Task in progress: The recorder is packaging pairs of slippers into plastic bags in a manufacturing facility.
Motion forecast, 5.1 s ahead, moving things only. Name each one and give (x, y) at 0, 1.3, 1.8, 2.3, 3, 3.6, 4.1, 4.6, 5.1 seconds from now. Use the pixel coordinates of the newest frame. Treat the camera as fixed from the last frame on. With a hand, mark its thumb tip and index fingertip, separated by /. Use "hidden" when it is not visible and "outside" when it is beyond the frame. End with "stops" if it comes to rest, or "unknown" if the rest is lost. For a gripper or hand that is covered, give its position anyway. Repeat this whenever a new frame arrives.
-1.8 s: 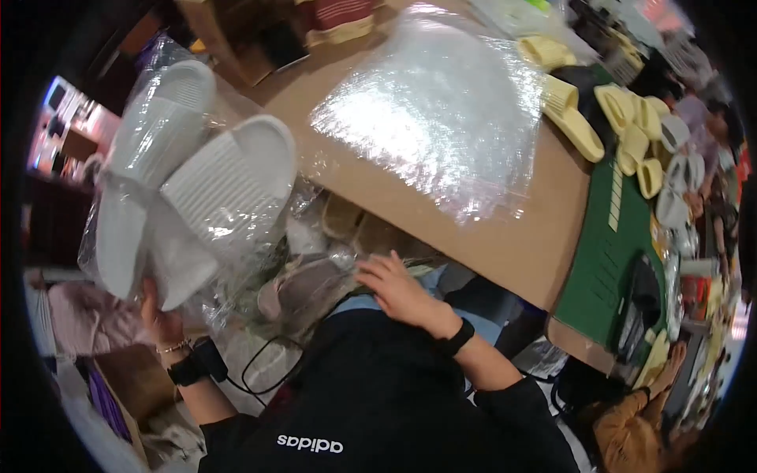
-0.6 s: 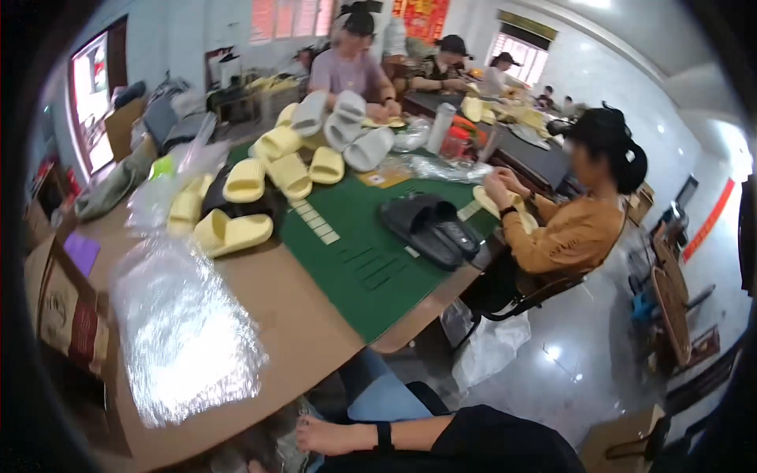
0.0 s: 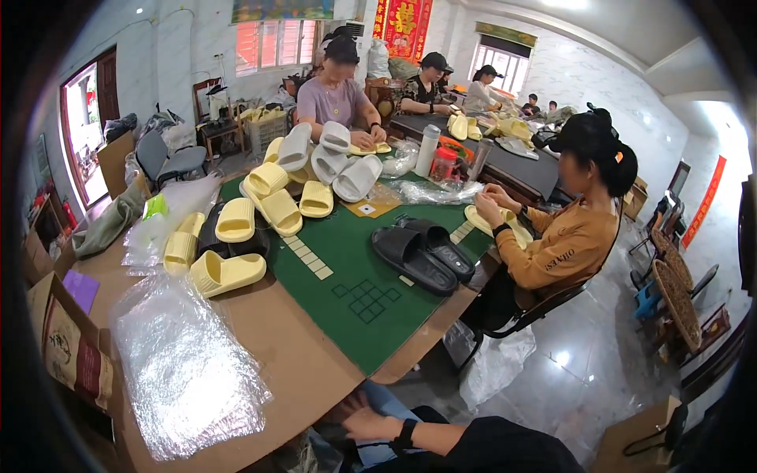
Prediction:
pair of black slippers: (422, 253) (422, 253) (422, 253) (422, 253) (422, 253) (368, 285) (370, 281) (312, 343) (337, 351)
left hand: outside outside (235, 425)/(226, 402) (246, 396)/(228, 364) unknown
right hand: (349, 440)/(345, 427) (384, 427)/(389, 416) (386, 435)/(389, 423) (365, 431)/(362, 417) (290, 309)/(293, 283) (363, 282)/(380, 268) (371, 275)/(383, 269) (322, 337)/(340, 330) (342, 348)/(342, 337)

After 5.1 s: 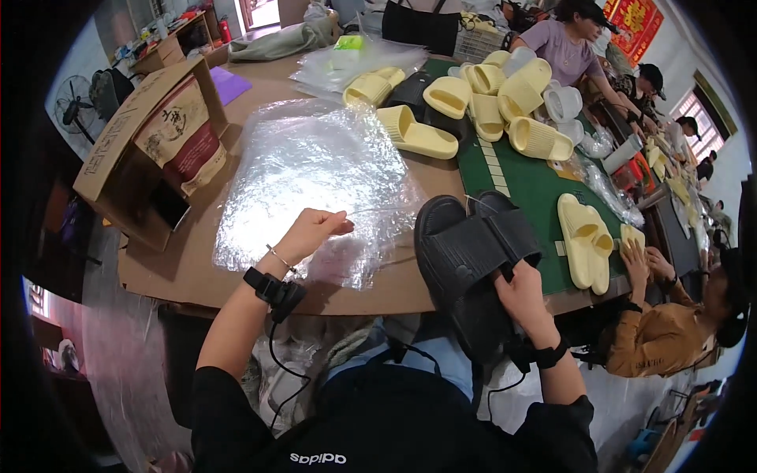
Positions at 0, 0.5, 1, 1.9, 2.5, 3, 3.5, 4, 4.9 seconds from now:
pair of black slippers: (479, 266) (444, 300) (418, 267) (410, 260) (367, 267) (361, 274) (385, 277) (387, 295) (417, 295)
clear plastic bag: (319, 195) (319, 194) (343, 183) (310, 168) (265, 195) (283, 186) (297, 179) (305, 203) (329, 202)
left hand: (344, 216)/(349, 225) (363, 226)/(369, 218) (396, 264)/(411, 245) (355, 254)/(348, 220) (357, 277)/(343, 217) (359, 260)/(334, 192) (382, 255)/(393, 216) (333, 202)/(342, 182) (367, 221)/(369, 198)
right hand: (493, 268)/(499, 258) (426, 304)/(440, 301) (389, 265)/(396, 256) (379, 252)/(390, 250) (366, 277)/(380, 276) (361, 298)/(376, 294) (377, 298)/(389, 292) (391, 317)/(402, 319) (416, 333)/(426, 334)

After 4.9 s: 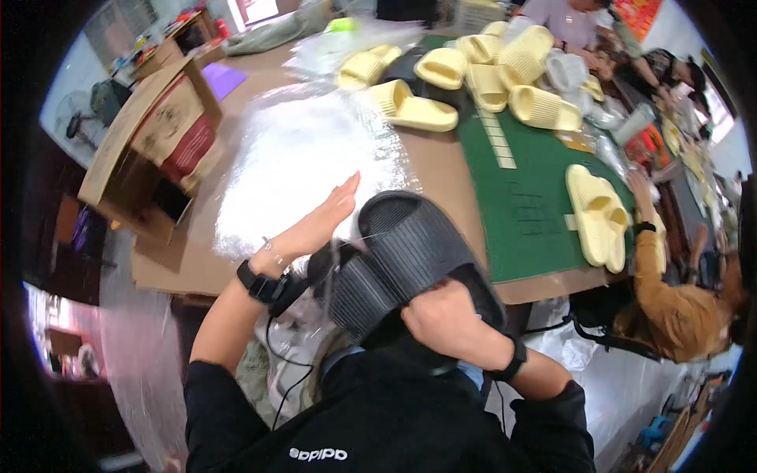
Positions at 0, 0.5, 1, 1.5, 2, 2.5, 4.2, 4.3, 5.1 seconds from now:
pair of black slippers: (402, 274) (380, 252) (355, 212) (351, 225) (341, 213) (338, 212) (270, 213) (254, 229) (281, 353)
clear plastic bag: (317, 189) (354, 184) (336, 178) (337, 197) (330, 194) (332, 194) (288, 232) (274, 245) (293, 363)
left hand: (348, 202)/(352, 180) (402, 255)/(406, 209) (395, 298)/(387, 234) (358, 308)/(334, 248) (337, 279)/(301, 234) (371, 296)/(337, 228) (230, 319)/(232, 315) (217, 336)/(217, 332) (273, 400)/(272, 401)
right hand: (407, 315)/(417, 316) (352, 270)/(350, 252) (362, 264)/(359, 225) (416, 252)/(429, 200) (404, 232)/(404, 219) (396, 230)/(408, 203) (333, 301)/(349, 234) (318, 317)/(332, 244) (305, 373)/(304, 360)

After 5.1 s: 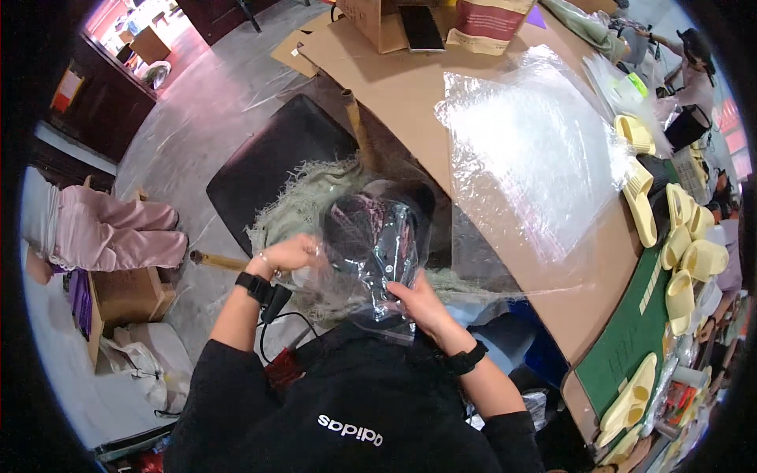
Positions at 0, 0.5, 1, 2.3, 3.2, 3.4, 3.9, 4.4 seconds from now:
pair of black slippers: (373, 236) (363, 232) (381, 242) (390, 221) (386, 239) stops
clear plastic bag: (369, 254) (359, 242) (379, 245) (383, 229) (386, 248) stops
clear plastic bag: (520, 189) (520, 189) (520, 189) (540, 184) (538, 169) (535, 157) (522, 149) (546, 153)
left hand: (321, 264)/(317, 264) (344, 205)/(320, 184) (391, 263)/(371, 225) (421, 222)/(409, 188) (541, 272)/(538, 263) (538, 260)/(531, 256) (507, 255)/(524, 254) (506, 193)/(517, 185)
right hand: (387, 280)/(392, 267) (429, 284)/(431, 260) (426, 294)/(426, 285) (480, 295)/(484, 278) (510, 272)/(515, 263) (516, 270)/(519, 258) (549, 257)/(560, 252) (589, 252)/(602, 244)

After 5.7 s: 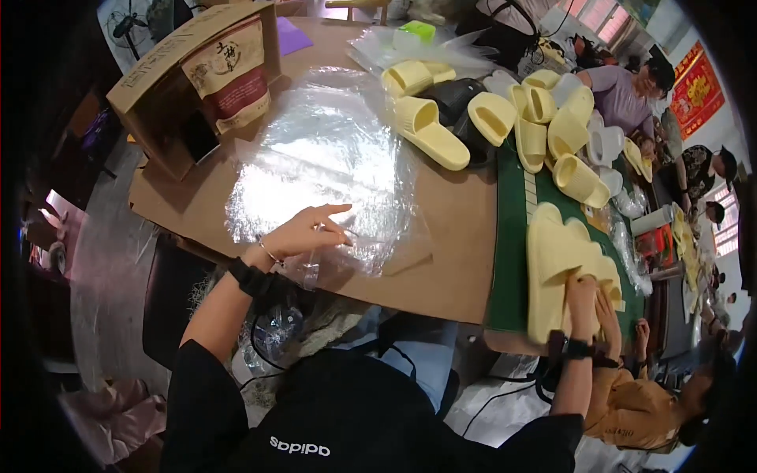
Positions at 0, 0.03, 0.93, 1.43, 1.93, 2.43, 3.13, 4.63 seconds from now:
pair of yellow slippers: (561, 270) (550, 268) (384, 282) (348, 246) (356, 218) (333, 218) (285, 236) (261, 309)
clear plastic bag: (331, 207) (331, 206) (333, 234) (325, 223) (356, 246) (343, 243) (284, 252) (267, 317)
left hand: (338, 243)/(348, 238) (339, 243)/(350, 236) (379, 289)/(407, 267) (366, 305)/(400, 272) (397, 382)/(434, 353) (312, 296)/(300, 277) (321, 305)/(308, 274) (273, 329)/(234, 295)
right hand: (573, 272)/(575, 284) (564, 276)/(566, 282) (389, 297)/(385, 281) (365, 251)/(369, 248) (370, 211)/(378, 200) (495, 340)/(481, 350) (397, 270)/(422, 239) (337, 347)/(330, 347)

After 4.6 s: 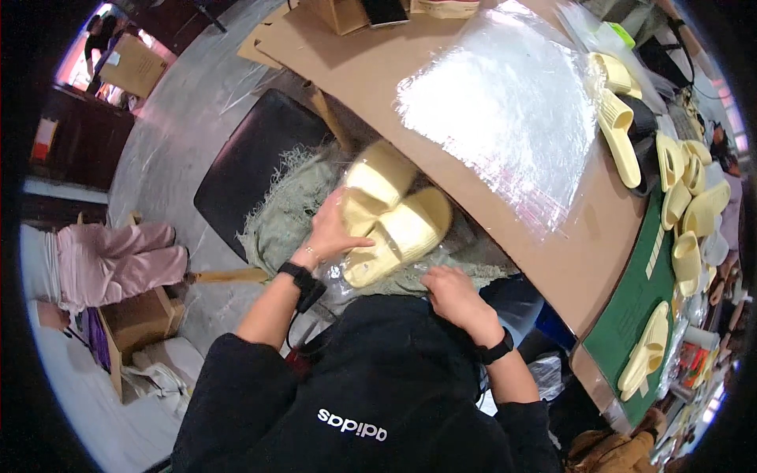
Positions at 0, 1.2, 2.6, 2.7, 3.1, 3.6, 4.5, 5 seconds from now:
pair of yellow slippers: (390, 216) (368, 235) (547, 276) stops
pair of yellow slippers: (645, 350) (645, 350) (646, 349) (644, 343) (639, 310) (617, 289) (558, 305) (559, 318)
clear plastic bag: (386, 227) (363, 234) (467, 261) stops
left hand: (368, 238)/(339, 184) (412, 227)/(408, 188) (478, 245)/(489, 234) (489, 204)/(506, 181) (477, 175)/(503, 146) (504, 137)/(498, 136) (545, 190)/(545, 193) (526, 183)/(538, 172)
right hand: (436, 291)/(428, 287) (495, 237)/(501, 228) (640, 358)/(644, 368) (640, 353)/(643, 362) (637, 309)/(642, 317) (625, 302)/(630, 297) (565, 334)/(570, 321) (562, 338)/(570, 331)

